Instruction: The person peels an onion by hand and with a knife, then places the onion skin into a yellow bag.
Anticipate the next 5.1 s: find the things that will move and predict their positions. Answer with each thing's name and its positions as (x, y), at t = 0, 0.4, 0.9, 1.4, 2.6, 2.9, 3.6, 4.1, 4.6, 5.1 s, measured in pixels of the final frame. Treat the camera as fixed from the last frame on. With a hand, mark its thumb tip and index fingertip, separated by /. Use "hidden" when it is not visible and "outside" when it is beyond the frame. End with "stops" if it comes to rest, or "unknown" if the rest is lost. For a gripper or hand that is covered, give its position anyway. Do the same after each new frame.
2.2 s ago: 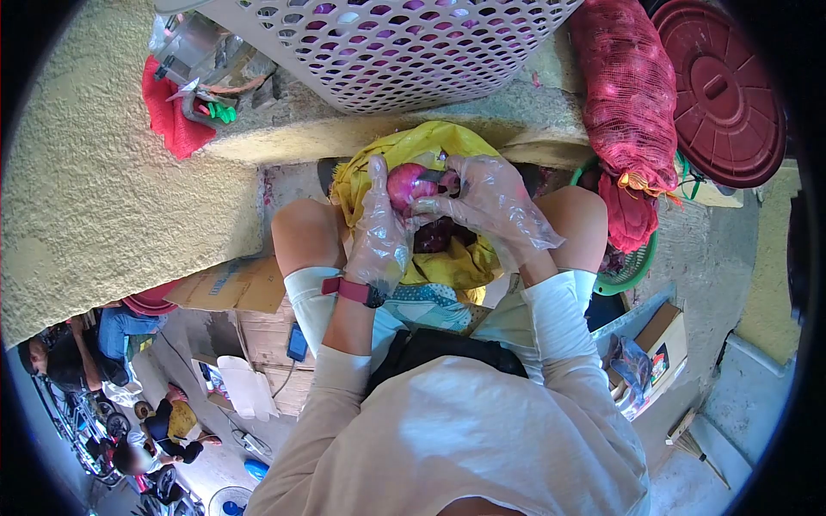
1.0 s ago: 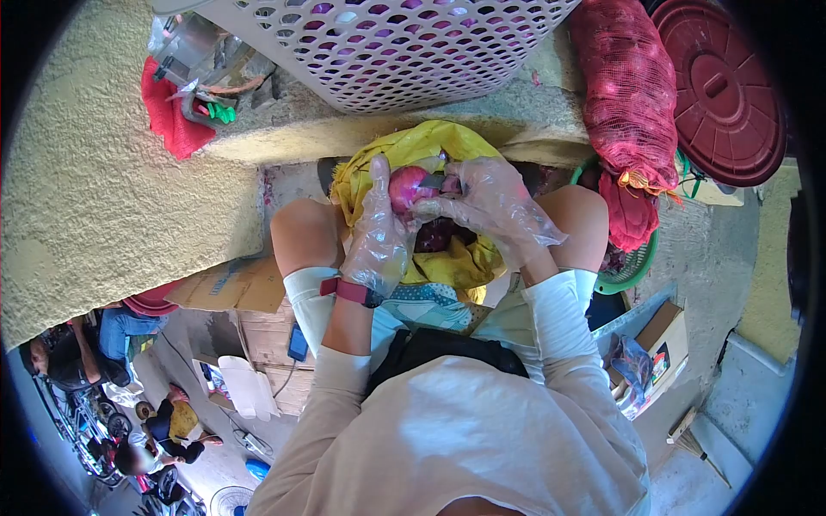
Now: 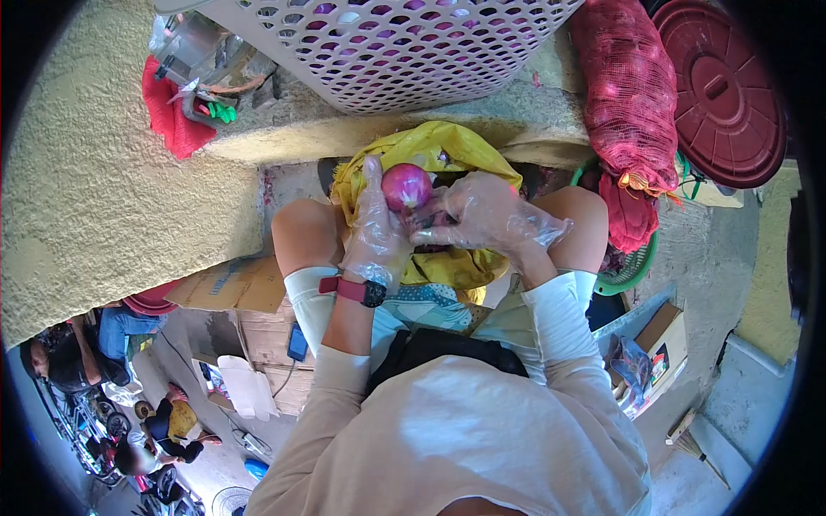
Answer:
red onion: (407, 187) (397, 181) (404, 184) (394, 178) (407, 170) (405, 168) (404, 158) (405, 159) stops
small knife with pink handle: (440, 213) (441, 199) (448, 190) (445, 189) (445, 165) (440, 169) (445, 153) stops
left hand: (368, 158)/(421, 162) (356, 156)/(402, 161) (364, 156)/(416, 160) (361, 158)/(396, 157) (378, 130)/(418, 144) (377, 129)/(419, 146) (378, 125)/(413, 135) (377, 127)/(413, 142) (373, 130)/(398, 138) (382, 129)/(407, 136)
right hand: (419, 243)/(446, 223) (419, 225)/(440, 205) (424, 214)/(456, 195) (426, 216)/(454, 201) (426, 199)/(451, 171) (418, 192)/(452, 181) (424, 181)/(457, 161) (422, 184)/(448, 162) (424, 184)/(454, 167) (422, 191)/(450, 160)

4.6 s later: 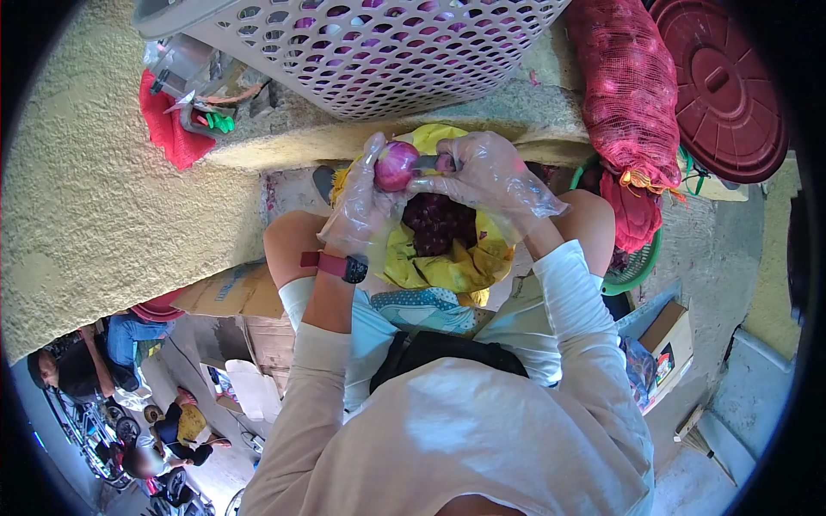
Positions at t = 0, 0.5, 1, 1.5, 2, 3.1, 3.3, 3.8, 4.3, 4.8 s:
red onion: (396, 166) (398, 172) (396, 173) (395, 164) (395, 172) (384, 172) (380, 166) (377, 161) stops
small knife with pink handle: (440, 163) (439, 158) (436, 166) (436, 159) (432, 168) (427, 164) (424, 165) (415, 157) (413, 165) (421, 154)
left hand: (367, 137)/(392, 144) (375, 137)/(401, 142) (375, 136)/(398, 141) (369, 131)/(400, 131) (359, 130)/(397, 139) (342, 147)/(382, 134) (338, 148)/(375, 130) (332, 148)/(372, 128) stops
right hand: (418, 191)/(449, 172) (416, 198)/(444, 165) (413, 201)/(445, 176) (413, 187)/(446, 173) (410, 202)/(435, 170) (402, 203)/(434, 167) (400, 198)/(434, 167) (387, 188)/(420, 168) (388, 179)/(412, 177) (389, 183)/(424, 164)

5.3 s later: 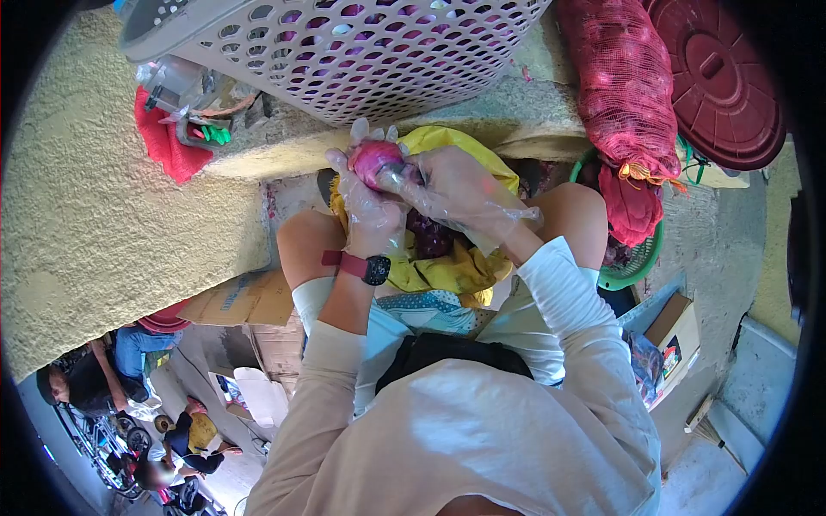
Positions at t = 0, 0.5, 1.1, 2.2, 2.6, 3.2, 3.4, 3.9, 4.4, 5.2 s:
small knife with pink handle: (410, 173) (415, 155) (413, 172) (414, 156) (415, 168) (414, 162) (417, 165) (420, 155) (416, 164) (419, 155)
left hand: (322, 154)/(363, 126) (325, 150)/(368, 122) (328, 150)/(368, 125) (338, 143)/(377, 126) (336, 143)/(378, 125) (335, 146)/(375, 125) (334, 146)/(378, 129) (333, 144)/(377, 127) (346, 148)/(373, 132) (339, 144)/(380, 133)
right hand: (382, 184)/(417, 187) (386, 186)/(423, 165) (381, 189)/(423, 195) (383, 182)/(428, 169) (386, 188)/(425, 181) (391, 178)/(429, 180) (389, 181)/(429, 181) (392, 177)/(431, 164) (393, 177)/(424, 186) (389, 182)/(435, 166)

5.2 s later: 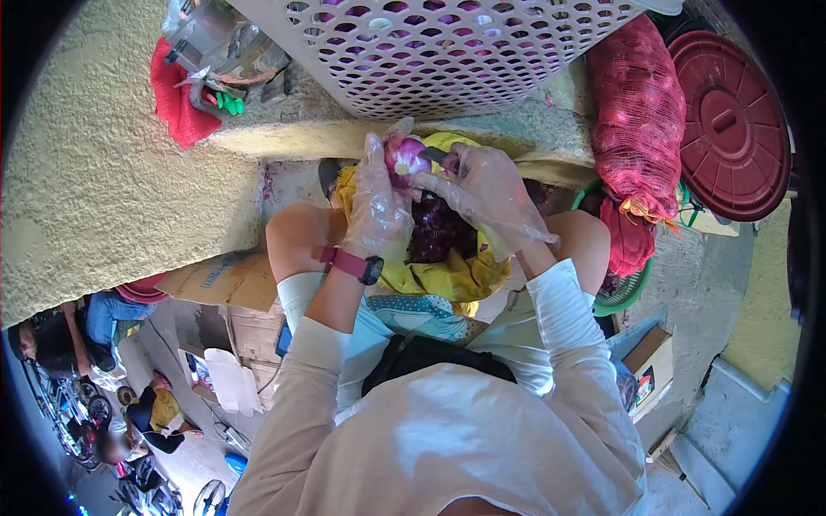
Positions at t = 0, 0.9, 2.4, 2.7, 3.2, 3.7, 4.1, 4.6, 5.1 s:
red onion: (408, 160) (405, 155) (411, 160) (411, 159) (409, 161) (405, 165) (390, 157) (367, 164) (373, 170)
small knife with pink handle: (447, 160) (447, 157) (447, 158) (448, 160) (444, 181) (438, 206) (443, 202) (438, 189) (433, 177)
left hand: (366, 134)/(406, 131) (374, 135)/(404, 124) (379, 131)/(413, 126) (383, 133)/(415, 128) (384, 132)/(407, 128) (372, 134)/(405, 134) (361, 131)/(390, 130) (342, 148)/(366, 135) (345, 144)/(376, 138)
right hand: (415, 182)/(457, 173) (416, 170)/(452, 181) (424, 187)/(455, 161) (424, 177)/(456, 162) (418, 190)/(440, 193) (416, 226)/(436, 213) (423, 223)/(452, 211) (423, 237)/(453, 218) (409, 206)/(439, 185)

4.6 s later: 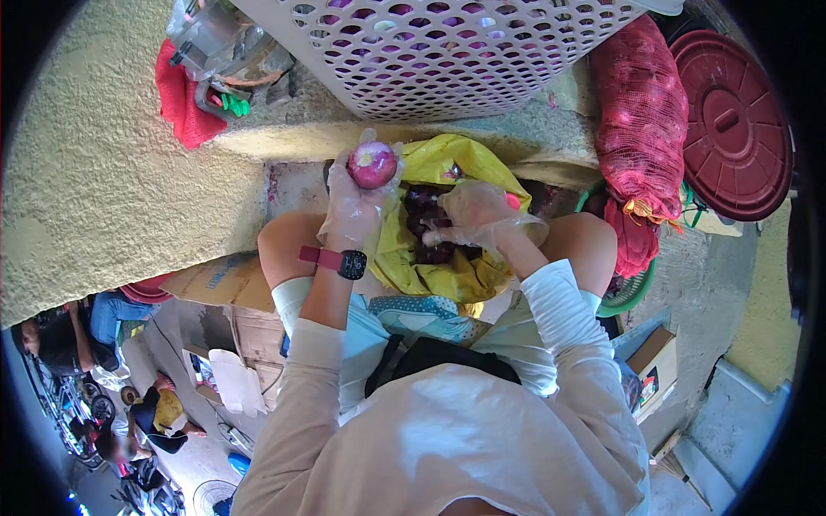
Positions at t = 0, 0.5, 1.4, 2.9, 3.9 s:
red onion: (372, 165) (378, 172) (397, 169) stops
small knife with pink handle: (443, 190) (438, 178) (441, 166) (441, 175) (441, 173)
left hand: (348, 149)/(371, 137) (350, 146)/(381, 140) (363, 141)/(394, 137) (366, 136)/(399, 132) (368, 135)/(404, 132)
right hand: (428, 238)/(458, 219) (415, 207)/(444, 186) (416, 182)/(434, 169) (415, 185)/(447, 190) (416, 181)/(444, 194)

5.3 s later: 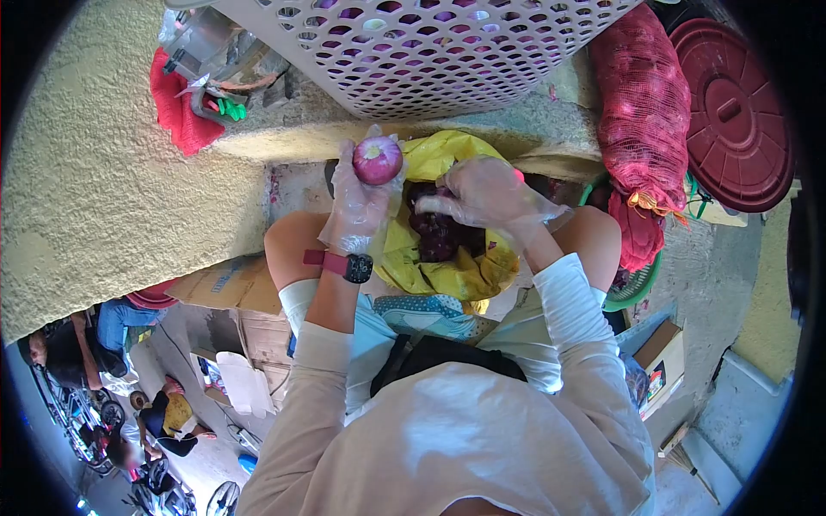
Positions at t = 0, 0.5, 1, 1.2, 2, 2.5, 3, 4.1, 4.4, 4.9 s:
red onion: (377, 161) (385, 166) (404, 172) (405, 174) (403, 171) (402, 160) (393, 162) (411, 164) stops
small knife with pink handle: (447, 188) (440, 180) (438, 175) (440, 177) (440, 171) (442, 193) (447, 192) (441, 169) (442, 177) (441, 166)
left hand: (339, 141)/(369, 133) (351, 144)/(382, 132) (378, 142)/(409, 142) (378, 141)/(413, 142) (372, 142)/(411, 143) (373, 137)/(408, 139) (362, 141)/(389, 140) (378, 142)/(414, 141) stops
right hand: (421, 218)/(451, 198) (419, 212)/(450, 185) (418, 202)/(448, 178) (418, 199)/(446, 179) (420, 202)/(450, 177) (418, 206)/(440, 193) (423, 221)/(455, 199) (415, 192)/(448, 176) (415, 191)/(448, 189) (415, 191)/(450, 171)

